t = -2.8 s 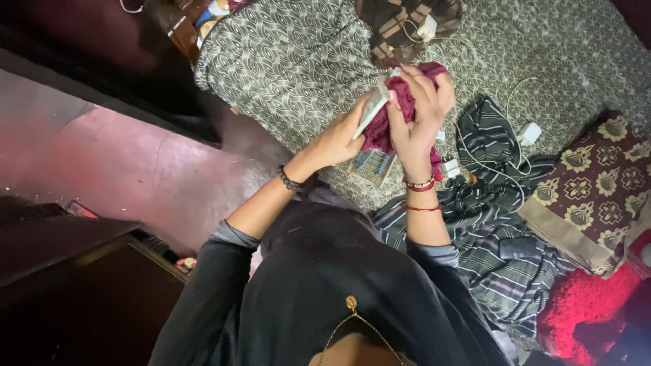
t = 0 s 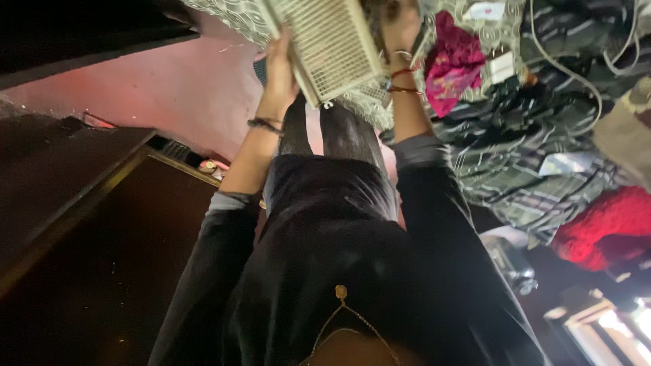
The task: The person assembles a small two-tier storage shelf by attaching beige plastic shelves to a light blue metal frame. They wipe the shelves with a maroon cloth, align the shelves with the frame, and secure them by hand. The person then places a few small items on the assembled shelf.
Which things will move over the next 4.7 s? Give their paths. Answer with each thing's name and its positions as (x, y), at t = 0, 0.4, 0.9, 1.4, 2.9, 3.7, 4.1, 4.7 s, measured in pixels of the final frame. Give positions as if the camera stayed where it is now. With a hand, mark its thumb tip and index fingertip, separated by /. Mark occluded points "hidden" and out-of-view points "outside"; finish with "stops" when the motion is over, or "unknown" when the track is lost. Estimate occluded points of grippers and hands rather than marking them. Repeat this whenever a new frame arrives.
bright pink cloth: (452, 61) (470, 44) (551, 90) (296, 95) (321, 213) (371, 156) (478, 81) (476, 79)
beige perforated plastic shelf: (325, 43) (417, 60) (422, 52) (309, 39) (312, 85) (408, 82) (504, 30) (418, 33)
light blue arched side frame: (422, 18) (422, 18) (422, 18) (422, 18) (422, 18) (422, 18) (401, 12) (426, 10)
left hand: (288, 27)/(305, 24) (389, 33)/(392, 14) (398, 11)/outside outside (303, 9)/(310, 1) (390, 57)/(375, 55) (395, 48)/(385, 35) (389, 15)/outside
right hand: outside (443, 47)/(461, 33) (489, 105)/(502, 79) (296, 91)/(296, 72) (402, 45)/(375, 13) (373, 116)/(384, 103) (466, 66)/(477, 68) (465, 74)/(476, 80)

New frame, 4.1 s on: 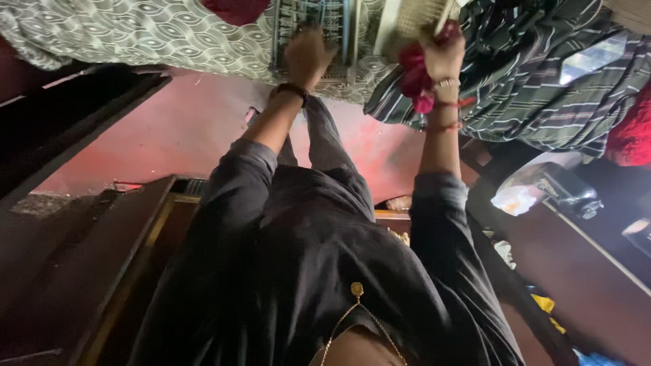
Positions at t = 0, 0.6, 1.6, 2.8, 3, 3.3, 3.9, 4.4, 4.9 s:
bright pink cloth: (418, 73) (404, 88) (281, 111) (258, 97) (283, 127) (345, 86) (321, 109) (330, 71) (366, 45)
beige perforated plastic shelf: (412, 22) (303, 90) (303, 90) (303, 90) (303, 90) (303, 90) (270, 45) (285, 45) (298, 38)
light blue arched side frame: (310, 28) (330, 17) (194, 267) (210, 191) (235, 128) (314, 71) (267, 41) stops
light blue arched side frame: hidden hidden (342, 92) (342, 92) (342, 92) (342, 92) (342, 92) (342, 92) (344, 34)
left hand: (337, 46)/(320, 38) (312, 20)/(304, 4) (209, 61)/(236, 73) (221, 76)/(259, 52) (239, 32)/(267, 26) (304, 23)/(282, 11) (250, 32)/(245, 26) (259, 17)/(258, 19) (287, 31)/(258, 17)
right hand: (420, 33)/(435, 28) (415, 51)/(432, 50) (280, 110)/(289, 70) (257, 140)/(257, 110) (279, 152)/(290, 123) (335, 87)/(343, 82) (312, 108)/(322, 92) (327, 68)/(356, 46) (366, 28)/(391, 28)

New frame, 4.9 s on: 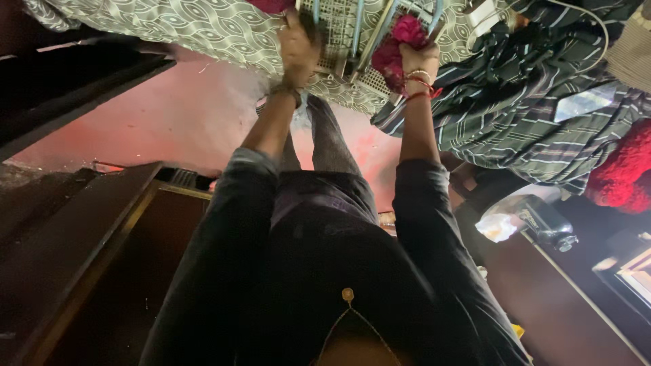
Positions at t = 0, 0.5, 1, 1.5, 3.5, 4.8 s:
bright pink cloth: (397, 53) (395, 114) (337, 134) (325, 136) (398, 80) (428, 55)
beige perforated plastic shelf: (336, 33) (322, 26) stops
beige perforated plastic shelf: (399, 41) (399, 41) (399, 41) (399, 41) (387, 47) (351, 67)
light blue arched side frame: (417, 20) (378, 279) outside outside hidden (271, 258)
left hand: (321, 26)/(293, 7) (363, 39)/(369, 18) (294, 111)/(311, 94) (229, 64)/(263, 69) unknown
right hand: (401, 36)/(425, 40) (399, 116)/(415, 96) (315, 149)/(334, 124) (307, 134)/(321, 106) (411, 40)/(417, 51) (417, 54)/(432, 25)

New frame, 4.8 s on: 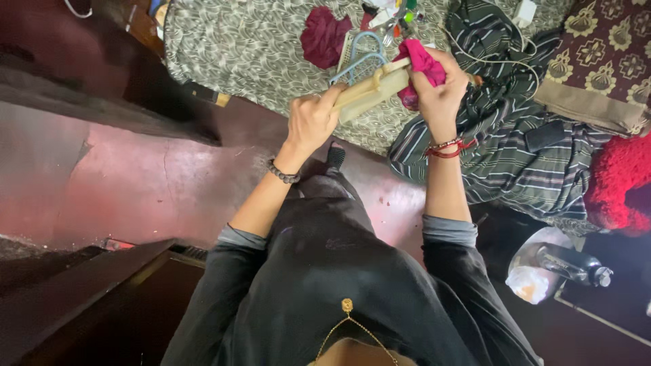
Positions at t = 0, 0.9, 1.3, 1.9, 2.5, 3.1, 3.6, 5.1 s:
bright pink cloth: (420, 71) (349, 97) (325, 101) (446, 66) (597, 29) (439, 88) (433, 81) (433, 81)
beige perforated plastic shelf: (371, 89) (321, 105) (349, 103) (380, 107) (410, 86) (369, 65) (315, 93) (389, 87)
light blue arched side frame: (359, 57) (359, 57) (359, 57) hidden hidden hidden (373, 77) (385, 67)
left hand: (337, 101)/(342, 84) (326, 101)/(327, 93) (319, 104)/(320, 93) (351, 90)/(353, 104) (396, 55)/(401, 66) (339, 45)/(350, 47) (290, 87)/(299, 89) (383, 96)/(365, 61)
right hand: (414, 70)/(420, 52) (348, 95)/(357, 76) (319, 128)/(321, 106) (378, 98)/(386, 67) (526, 78)/(505, 71) (420, 109)/(416, 105) (379, 80)/(391, 76) (402, 77)/(400, 69)

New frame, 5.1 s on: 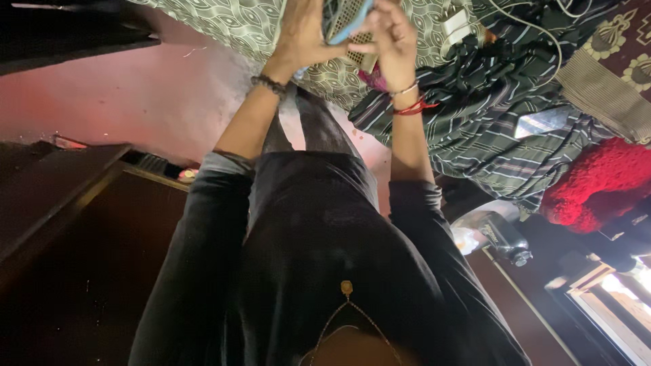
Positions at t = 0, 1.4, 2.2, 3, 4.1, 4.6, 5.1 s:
beige perforated plastic shelf: (356, 36) (347, 59) (397, 146) (523, 126) (496, 105) (457, 109) (466, 107)
light blue arched side frame: (341, 25) (236, 17) (298, 65) (473, 75) (420, 29) (319, 38) (348, 47)
left hand: (346, 47)/outside (265, 39)/outside (297, 141)/outside (450, 128)/outside (392, 91)/outside outside (361, 23)/outside
right hand: (375, 25)/(376, 11) (362, 103)/(382, 98) (456, 171)/(491, 116) (576, 148)/(616, 79) (577, 93)/(555, 21) (542, 82)/(527, 30) (546, 79)/(526, 40)

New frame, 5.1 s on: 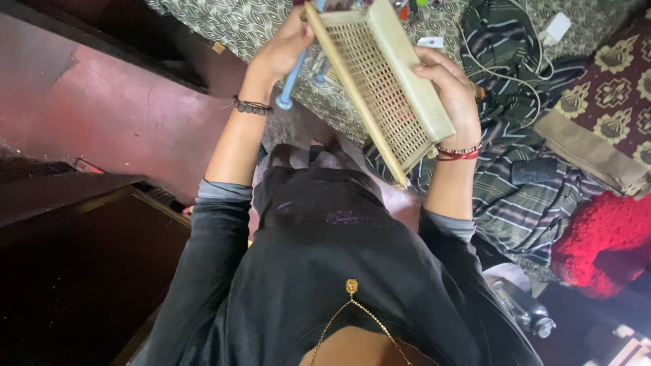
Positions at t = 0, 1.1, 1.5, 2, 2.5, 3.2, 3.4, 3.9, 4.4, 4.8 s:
beige perforated plastic shelf: (378, 91) (365, 96) (371, 93) (377, 93) (384, 96) (384, 98) (385, 98) (363, 97) (377, 104) (375, 105)
light blue arched side frame: (302, 51) (309, 32) (318, 39) (314, 34) (321, 40) (319, 42) (319, 42) (312, 31) (332, 31) (331, 35)
left hand: (308, 35)/(330, 2) (310, 97)/(327, 6) (317, 105)/(335, 4) (311, 103)/outside (322, 93)/outside (314, 94)/(342, 0) (316, 94)/outside (313, 82)/outside (317, 62)/(355, 6) (313, 73)/(351, 7)
right hand: (422, 71)/(410, 53) (377, 42)/(379, 23) (380, 36)/(383, 17) (393, 32)/(398, 12) (394, 35)/(399, 15) (388, 34)/(396, 13) (386, 31)/(395, 11) (378, 40)/(390, 23) (368, 34)/(364, 2) (369, 30)/(364, 15)

